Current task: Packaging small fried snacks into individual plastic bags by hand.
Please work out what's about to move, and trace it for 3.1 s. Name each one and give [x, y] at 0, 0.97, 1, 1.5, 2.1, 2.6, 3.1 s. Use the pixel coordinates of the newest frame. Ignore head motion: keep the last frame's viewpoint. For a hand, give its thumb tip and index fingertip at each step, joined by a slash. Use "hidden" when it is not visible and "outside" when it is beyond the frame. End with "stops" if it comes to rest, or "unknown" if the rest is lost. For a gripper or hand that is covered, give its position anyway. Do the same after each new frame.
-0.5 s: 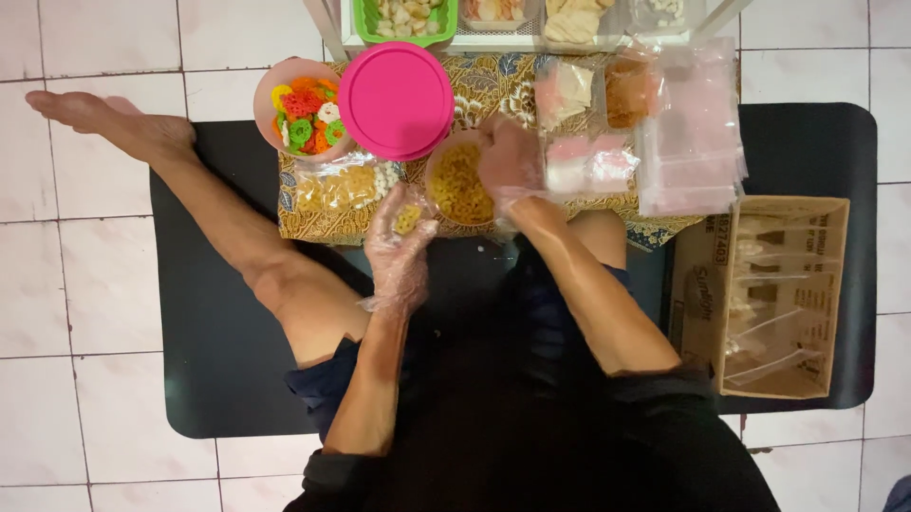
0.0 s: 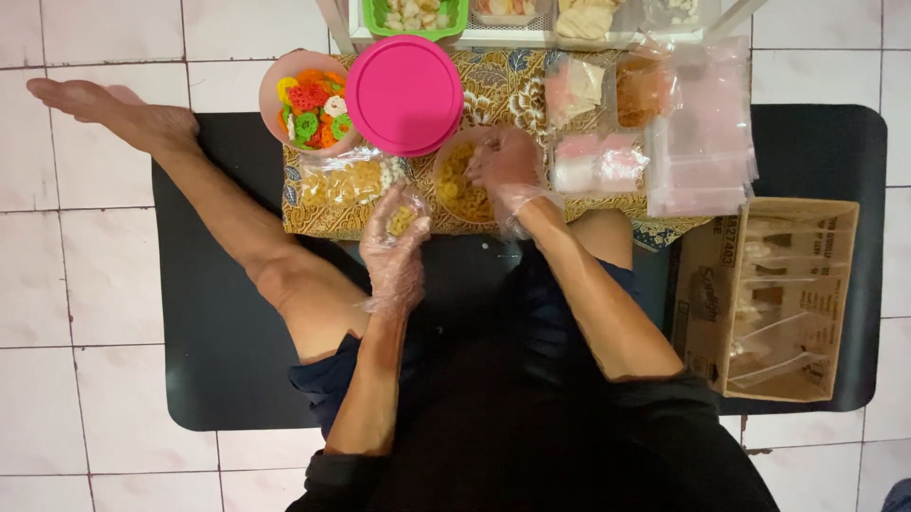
left hand: [429, 219]/[389, 187] [426, 216]/[396, 192] [426, 215]/[397, 193] [442, 215]/[410, 188] [439, 224]/[403, 196] [431, 226]/[396, 199] [432, 222]/[406, 199]
right hand: [484, 145]/[480, 143] [484, 151]/[481, 153] [482, 152]/[480, 153] [461, 152]/[454, 149] [462, 150]/[454, 149] [480, 145]/[480, 146] [494, 144]/[492, 148]

